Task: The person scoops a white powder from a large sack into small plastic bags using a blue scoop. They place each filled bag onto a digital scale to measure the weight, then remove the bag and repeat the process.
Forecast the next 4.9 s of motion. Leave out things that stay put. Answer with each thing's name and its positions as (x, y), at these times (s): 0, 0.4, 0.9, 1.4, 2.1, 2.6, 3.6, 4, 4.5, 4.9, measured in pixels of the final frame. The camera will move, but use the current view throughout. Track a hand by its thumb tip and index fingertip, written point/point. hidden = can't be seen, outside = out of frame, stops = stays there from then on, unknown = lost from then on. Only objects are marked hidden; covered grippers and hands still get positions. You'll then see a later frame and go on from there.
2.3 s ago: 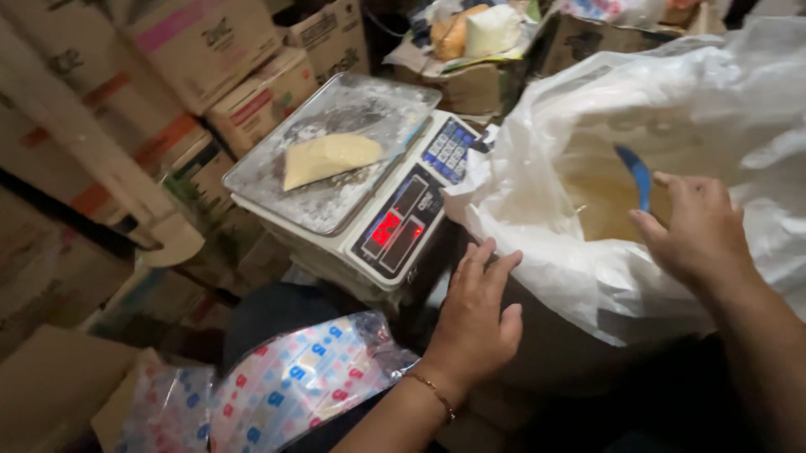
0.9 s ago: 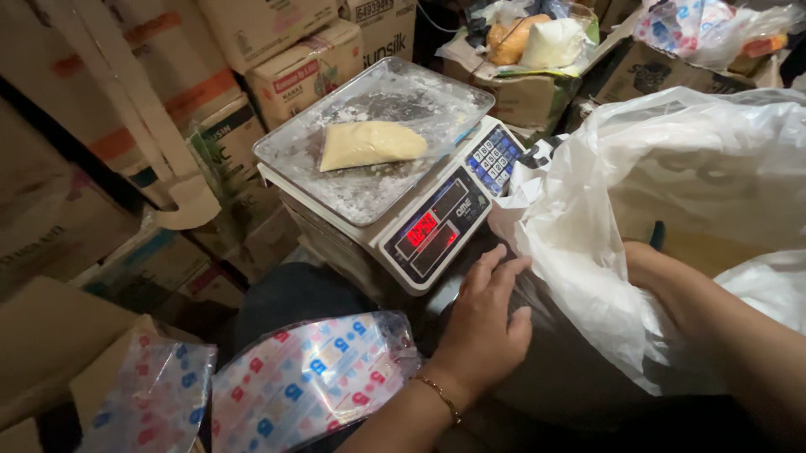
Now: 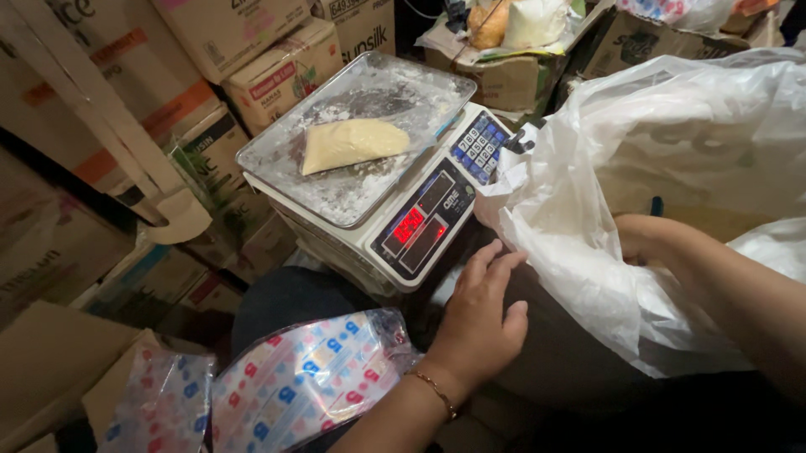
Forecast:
small clear plastic bag: (354, 143) (354, 143) (354, 143) (354, 143) (319, 136) (544, 145) (578, 225) (589, 244) (611, 210) (594, 237)
left hand: (521, 307)/(519, 255) (520, 305)/(518, 252) (525, 310)/(517, 253) (490, 305)/(476, 252) (465, 295)/(447, 247) (467, 241)/(455, 203) (617, 172)/(601, 168) (639, 227)/(640, 172) (607, 209)/(595, 220) (603, 216)/(596, 227)
right hand: (586, 259)/(581, 260) (636, 206)/(621, 217) (630, 223)/(631, 204) (523, 102)/(521, 98) (361, 82)/(365, 86) outside/(532, 8) (593, 215)/(602, 166) (605, 176)/(599, 174) (653, 167)/(650, 162) (607, 235)/(614, 220)

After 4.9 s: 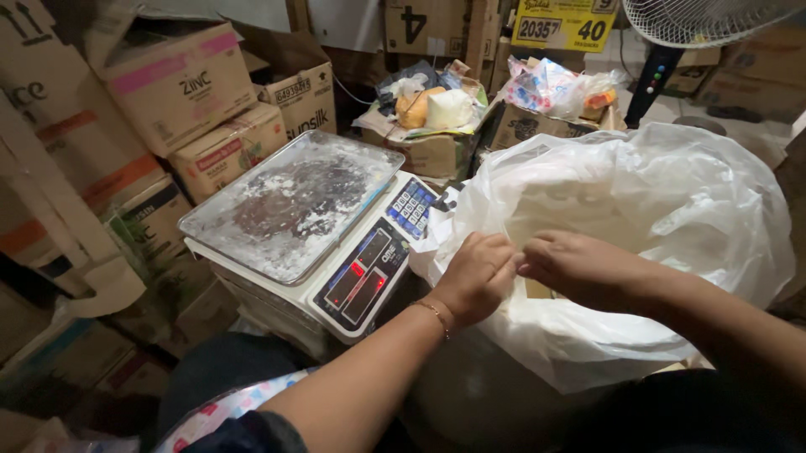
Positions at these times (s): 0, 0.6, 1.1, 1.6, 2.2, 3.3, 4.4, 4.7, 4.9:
small clear plastic bag: (514, 279) (517, 258) (564, 229) (689, 293) (521, 268) (528, 250) (519, 286) (521, 292) (529, 299)
left hand: (517, 261)/(514, 271) (526, 239)/(514, 239) (574, 170)/(563, 170) (646, 192)/(662, 189) (547, 222)/(532, 220) (522, 251)/(517, 267) (521, 250)/(516, 203) (542, 256)/(554, 265) (534, 269)/(530, 284)
right hand: (523, 277)/(528, 265) (559, 236)/(569, 250) (600, 211)/(587, 217) (621, 209)/(584, 223) (571, 196)/(579, 215) (495, 272)/(497, 273) (515, 229)/(500, 235) (551, 215)/(547, 237) (577, 218)/(581, 226)

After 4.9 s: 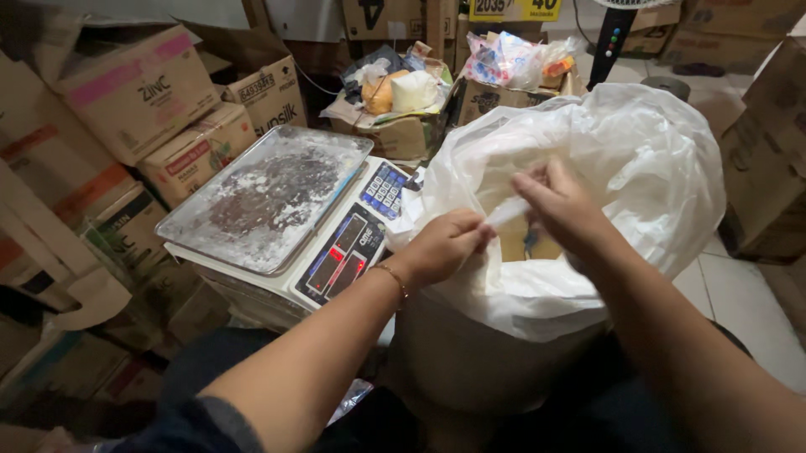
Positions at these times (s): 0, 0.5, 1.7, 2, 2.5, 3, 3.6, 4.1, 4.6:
small clear plastic bag: (481, 258) (462, 253) (449, 254) (451, 267) (461, 264) (472, 269) (470, 258) (469, 270) (482, 270)
left hand: (486, 230)/(485, 245) (480, 233)/(471, 226) (438, 205)/(442, 206) (443, 219)/(444, 217) (454, 216)/(453, 214) (466, 228)/(452, 212) (467, 227)/(465, 213) (461, 222)/(451, 208) (471, 226)/(478, 223)
right hand: (517, 177)/(523, 184) (525, 213)/(530, 230) (456, 207)/(459, 209) (452, 221)/(453, 217) (454, 227)/(465, 220) (474, 231)/(475, 228) (477, 228)/(479, 227) (466, 231)/(477, 228) (482, 213)/(493, 218)

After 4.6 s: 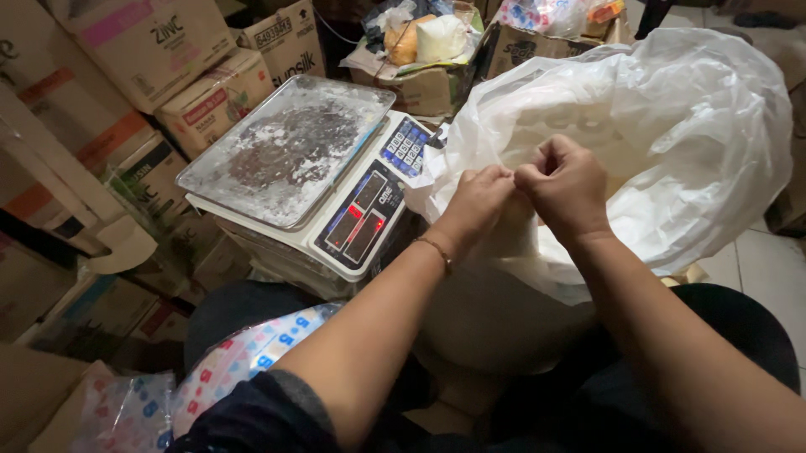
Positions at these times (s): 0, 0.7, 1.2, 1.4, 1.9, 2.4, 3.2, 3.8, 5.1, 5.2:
small clear plastic bag: (514, 229) (512, 232) (514, 236) (530, 208) (632, 177) outside hidden hidden hidden hidden
printed pack of plastic bags: (249, 362) (249, 362) (249, 362) (249, 362) (249, 362) (249, 362) (249, 362) (249, 362) (262, 388) (262, 387)
left hand: (504, 181)/(512, 179) (522, 197)/(508, 180) (521, 199)/(509, 185) (555, 240)/(525, 179) (646, 165)/(626, 148) (643, 199)/(639, 147) (554, 212)/(561, 168) (342, 254)/(349, 234) (281, 299)/(278, 307) (282, 298)/(278, 307)
right hand: (521, 167)/(534, 173) (528, 176)/(520, 184) (535, 178)/(536, 192) (558, 152)/(569, 166) (664, 141)/(624, 158) (795, 218)/(798, 221) (725, 184)/(713, 184) (381, 253)/(370, 254) (328, 320)/(318, 315) (328, 319)/(317, 315)

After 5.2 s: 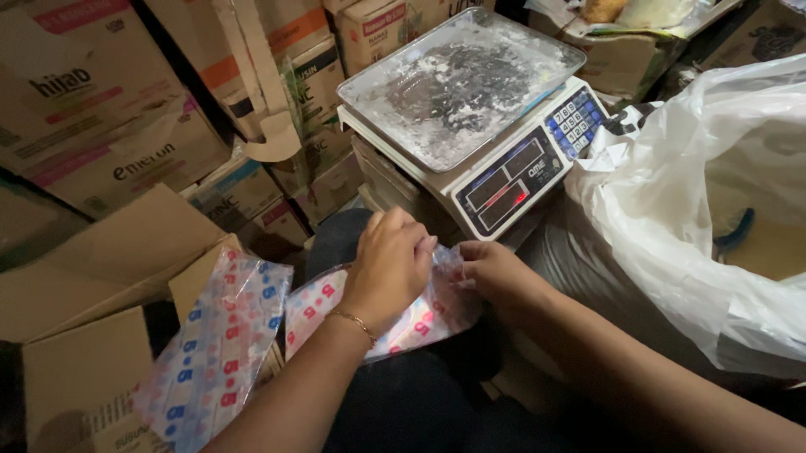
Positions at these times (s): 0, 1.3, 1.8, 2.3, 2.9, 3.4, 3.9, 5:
small clear plastic bag: hidden hidden (479, 246) (517, 251) (606, 213) (616, 235) (603, 246) (643, 162)
printed pack of plastic bags: (375, 312) (387, 305) (393, 304) (396, 308) (370, 276) stops
left hand: (434, 241)/(425, 248) (434, 235)/(429, 235) (476, 242)/(465, 240) (472, 247)/(472, 244) (528, 228)/(526, 205) (656, 177)/(633, 190) (614, 199)/(623, 183) (629, 133)/(661, 123)
right hand: (453, 274)/(441, 266) (469, 245)/(476, 246) (486, 233)/(485, 240) (548, 219)/(535, 226) (709, 151)/(698, 162) (650, 217)/(641, 211) (657, 258)/(623, 241) (713, 199)/(739, 162)

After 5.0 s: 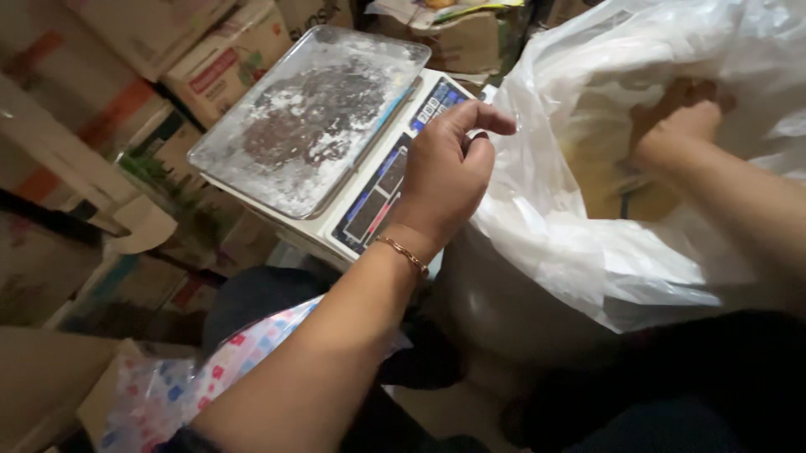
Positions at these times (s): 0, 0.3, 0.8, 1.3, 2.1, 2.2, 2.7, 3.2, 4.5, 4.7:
small clear plastic bag: (504, 170) (535, 178) (519, 183) (524, 179) (631, 191) (641, 190) (632, 197) (631, 200) (620, 197) (617, 195)
large translucent scoop: hidden hidden hidden hidden (746, 102) (758, 110) (774, 133) (740, 143) hidden hidden
left hand: (480, 145)/(508, 127) (513, 146)/(545, 133) (492, 156)/(520, 142) (503, 149)/(532, 134) (617, 145)/(632, 142) (627, 145)/(642, 141) (646, 152)/(654, 152) (633, 157)/(627, 167) (625, 158)/(616, 136) (623, 146)/(629, 126)
right hand: (626, 155)/(639, 113) (598, 185)/(622, 144) (574, 176)/(563, 182) (578, 185)/(564, 188) outside/(786, 130) outside outside (792, 127)/outside (654, 217)/(642, 180) (660, 179)/(650, 179)

